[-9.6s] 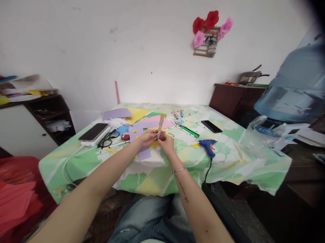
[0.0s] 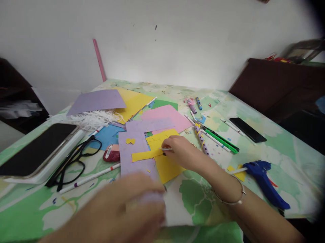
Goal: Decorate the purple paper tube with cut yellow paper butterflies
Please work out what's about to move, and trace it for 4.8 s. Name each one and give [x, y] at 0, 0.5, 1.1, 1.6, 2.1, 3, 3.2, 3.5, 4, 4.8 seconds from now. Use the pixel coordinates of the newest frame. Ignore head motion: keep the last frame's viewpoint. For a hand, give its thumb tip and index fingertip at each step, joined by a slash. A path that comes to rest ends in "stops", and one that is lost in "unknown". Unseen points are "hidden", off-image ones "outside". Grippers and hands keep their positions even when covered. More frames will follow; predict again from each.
yellow paper strip: [147, 155] [147, 157] [145, 142] [148, 138] [145, 133] stops
left hand: [159, 214]/[170, 210] [158, 149]/[155, 151] [148, 136]/[147, 128] [151, 137]/[154, 136] [161, 140]/[161, 138] [160, 145]/[158, 146] [161, 145]/[158, 144] [161, 142]/[162, 142] [160, 145]/[160, 145] [156, 144]/[161, 144]
right hand: [169, 150]/[164, 152] [161, 144]/[161, 144] [163, 139]/[161, 138] [162, 140]/[161, 140] [162, 138]/[161, 136] [160, 143]/[160, 143] [160, 143]/[160, 144] [162, 140]/[163, 140] stops

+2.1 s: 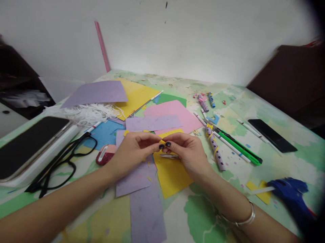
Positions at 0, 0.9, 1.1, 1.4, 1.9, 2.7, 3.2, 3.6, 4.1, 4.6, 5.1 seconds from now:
small yellow paper piece: [163, 142] [162, 148] [161, 147] [163, 145] [162, 147] stops
left hand: [164, 145]/[165, 142] [163, 151]/[161, 151] [164, 152]/[161, 150] [165, 148]/[165, 147] [162, 151]/[163, 150] [158, 149]/[164, 149] [158, 150]/[163, 152] [159, 149]/[161, 152] [158, 151]/[159, 156] [160, 150]/[162, 150] [160, 151]/[159, 154]
right hand: [165, 143]/[164, 140] [163, 149]/[163, 148] [163, 148]/[162, 149] [165, 145]/[167, 145] [164, 149]/[163, 147] [164, 148]/[165, 145] [163, 149]/[164, 148] [163, 146]/[163, 147] [165, 153]/[164, 152] stops

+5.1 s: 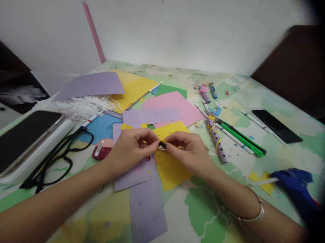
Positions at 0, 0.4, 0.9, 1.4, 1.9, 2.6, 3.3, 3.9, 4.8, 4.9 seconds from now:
gold-handled scissors: [184, 148] [184, 148] [184, 148] [184, 148] [184, 148] [184, 150] [172, 144] stops
small yellow paper piece: [162, 142] [163, 144] [161, 144] [160, 145] [159, 136] [154, 127] [156, 130] [158, 134] stops
left hand: [159, 144]/[158, 147] [161, 145]/[160, 149] [159, 147]/[159, 148] [154, 143]/[157, 144] [161, 138]/[164, 143] [156, 132]/[156, 130] [157, 132]/[157, 132] [160, 136]/[162, 136] stops
right hand: [166, 145]/[162, 147] [169, 147]/[165, 150] [168, 146]/[163, 150] [168, 144]/[166, 150] [166, 145]/[160, 141] [198, 154]/[190, 151] [152, 160]/[174, 156] [153, 160]/[172, 150] [153, 159]/[174, 152] [153, 159]/[174, 152]

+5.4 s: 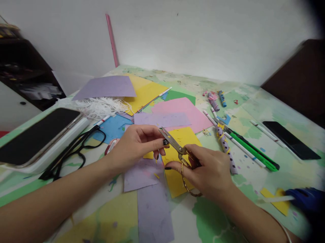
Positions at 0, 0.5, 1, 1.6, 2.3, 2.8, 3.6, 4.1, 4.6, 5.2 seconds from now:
gold-handled scissors: [182, 152] [182, 151] [182, 151] [191, 142] [185, 148] [183, 151] stops
small yellow paper piece: [169, 140] [167, 139] [165, 139] [164, 136] [169, 138] [172, 142] [171, 142] [169, 141] stops
left hand: [168, 142]/[172, 142] [167, 141]/[169, 143] [166, 141]/[166, 142] [162, 138]/[165, 136] [168, 137]/[167, 135] [172, 142]/[174, 140] [172, 141]/[174, 140] [170, 142]/[171, 141] [168, 144]/[169, 142] [167, 143]/[167, 143]
right hand: [167, 165]/[185, 157] [167, 165]/[185, 156] [168, 164]/[190, 163] [177, 150]/[194, 152] [167, 159]/[187, 157] [166, 163]/[183, 158] [166, 160]/[184, 158] [168, 159]/[185, 157] [170, 160]/[187, 156] [170, 161]/[188, 158]

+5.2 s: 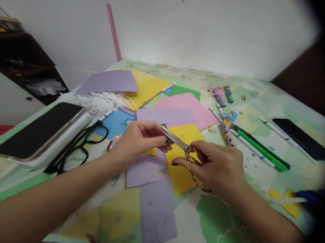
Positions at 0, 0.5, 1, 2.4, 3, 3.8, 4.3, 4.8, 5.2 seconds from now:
left hand: [172, 140]/[171, 139] [171, 138]/[169, 137] [171, 142]/[175, 140] [173, 139]/[177, 132] [174, 139]/[177, 133] [175, 139]/[175, 135] [173, 137]/[172, 134] stops
right hand: [175, 158]/[192, 156] [177, 155]/[198, 157] [172, 158]/[189, 152] [175, 153]/[189, 149] [174, 152]/[190, 152] [173, 158]/[196, 160] [173, 159]/[196, 159] [174, 159]/[196, 158] [175, 158]/[198, 160]

